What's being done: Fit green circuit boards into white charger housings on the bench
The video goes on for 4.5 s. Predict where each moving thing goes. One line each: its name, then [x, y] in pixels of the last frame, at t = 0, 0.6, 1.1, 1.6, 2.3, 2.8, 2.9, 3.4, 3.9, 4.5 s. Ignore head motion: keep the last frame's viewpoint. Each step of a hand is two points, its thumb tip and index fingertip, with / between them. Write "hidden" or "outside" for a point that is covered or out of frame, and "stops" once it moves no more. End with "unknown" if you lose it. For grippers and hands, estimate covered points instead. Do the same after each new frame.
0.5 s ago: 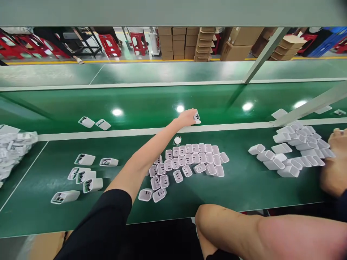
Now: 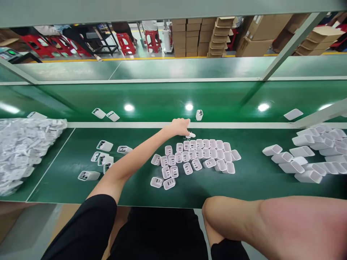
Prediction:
green circuit board: [190, 135] [158, 128] [116, 253] [116, 257] [168, 220] [161, 201] [161, 202] [134, 189] [127, 187] [127, 188]
white charger housing: [156, 160] [156, 160] [156, 160] [156, 160] [156, 160] [157, 158] [154, 161] [126, 181] stops
left hand: [191, 136]/[187, 126] [159, 119]/[161, 124] [111, 236]/[136, 232] outside [151, 173]/[150, 158] [156, 165]/[155, 160] [152, 167]/[152, 161] [127, 170]/[135, 183] [124, 166]/[132, 181] [127, 169]/[133, 182]

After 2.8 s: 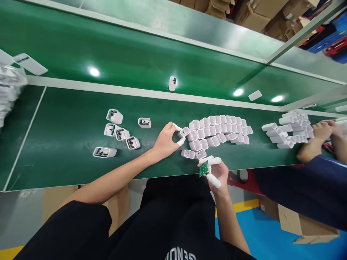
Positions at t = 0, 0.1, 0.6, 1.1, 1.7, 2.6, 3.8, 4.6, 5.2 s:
green circuit board: [204, 169] [206, 170] [190, 162] [177, 161] [174, 162] [172, 159] hidden hidden hidden
white charger housing: [184, 132] [184, 135] [170, 155] [169, 156] [170, 158] [171, 157] [209, 107] [195, 100] [193, 94]
left hand: [183, 139]/[182, 134] [182, 141]/[181, 135] [171, 143]/[176, 156] [169, 140]/[172, 154] [171, 142]/[172, 155] [174, 140]/[170, 154] [247, 159]/[238, 103] [226, 106]/[212, 101] [225, 101]/[212, 92]
right hand: [207, 176]/[209, 165] [207, 175]/[211, 164] [187, 169]/[191, 153] [173, 168]/[181, 153] [172, 168]/[179, 154] [171, 165]/[175, 149] [292, 155]/[253, 94] [235, 76]/[219, 88] [238, 69]/[219, 84]

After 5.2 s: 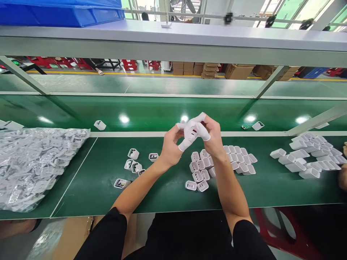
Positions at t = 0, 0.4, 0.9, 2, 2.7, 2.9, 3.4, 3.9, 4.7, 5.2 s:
white charger housing: [191, 131] [188, 133] [157, 121] [40, 116] stops
white charger housing: hidden hidden [170, 125] [189, 132] [187, 138] [188, 137] [180, 128] [165, 124] [187, 135] [193, 140]
green circuit board: [244, 128] [244, 128] [244, 128] [244, 128] [211, 126] [207, 125] [193, 122] [190, 125] [209, 135] [202, 143]
left hand: [196, 138]/[191, 132] [188, 140]/[184, 128] [157, 126]/[155, 120] [198, 137]/[189, 126] [193, 137]/[186, 138] [196, 137]/[189, 137] [194, 128]/[182, 122] [183, 121]/[172, 119] [200, 131]/[196, 133] [201, 146]/[201, 132]
right hand: [192, 124]/[192, 129] [188, 126]/[189, 128] [279, 144]/[237, 123] outside/[300, 135] [206, 128]/[208, 124] [202, 126]/[205, 122] [195, 117]/[190, 113] [194, 121]/[191, 116] [207, 147]/[208, 127] [194, 161]/[205, 133]

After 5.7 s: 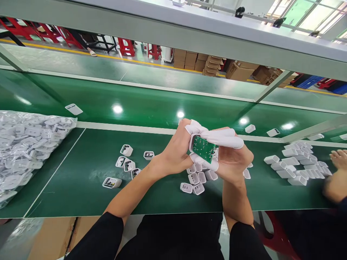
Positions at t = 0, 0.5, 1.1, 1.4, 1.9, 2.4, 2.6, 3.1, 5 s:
white charger housing: [194, 143] [195, 143] [195, 143] [197, 143] [194, 136] [192, 142] [206, 143] [211, 138] hidden
green circuit board: [203, 149] [203, 148] [200, 147] [199, 144] [194, 134] hidden hidden hidden hidden
left hand: [211, 157]/[207, 137] [210, 155]/[207, 136] [206, 153]/[207, 135] [204, 149]/[207, 134] [207, 149]/[202, 125] [209, 155]/[205, 123] [202, 175]/[209, 127] [209, 156]/[206, 134] unknown
right hand: [193, 161]/[211, 139] [193, 163]/[212, 138] [192, 158]/[207, 138] [191, 151]/[202, 133] [194, 158]/[203, 134] [199, 145]/[197, 132] [196, 152]/[210, 130] [204, 154]/[211, 124] [192, 171]/[194, 155]

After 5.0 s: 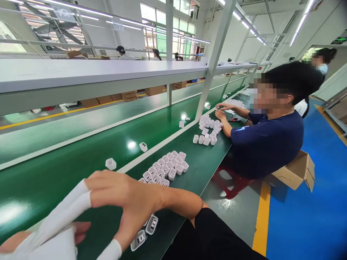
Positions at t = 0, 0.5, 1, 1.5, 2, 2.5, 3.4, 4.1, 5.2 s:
white charger housing: [111, 164] [111, 164] [111, 164] [111, 164] [87, 213] [124, 193] stops
green circuit board: [188, 119] [188, 119] [188, 119] [188, 119] [188, 119] [188, 119] [188, 119] [188, 119] [141, 148]

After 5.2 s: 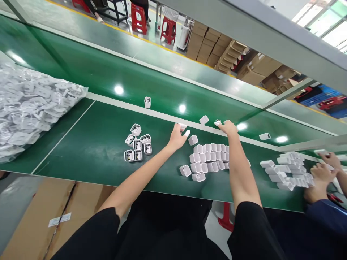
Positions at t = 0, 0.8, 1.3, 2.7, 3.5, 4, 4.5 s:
white charger housing: [204, 120] [221, 99] [248, 109] [249, 116] [250, 116] [251, 115] [280, 102]
green circuit board: [219, 123] [230, 116] [237, 120] [247, 134] [245, 134] [245, 133] [241, 110]
left hand: [188, 132]/[187, 129] [211, 115]/[211, 110] [243, 130]/[231, 121] [233, 132]/[231, 126] [232, 135]/[231, 124] [234, 135]/[230, 124] [244, 119]/[233, 113]
right hand: [216, 125]/[222, 124] [232, 108]/[225, 111] [252, 112]/[241, 113] [248, 146]/[273, 122] [245, 144]/[267, 122] [237, 141]/[259, 123] [226, 131]/[255, 109]

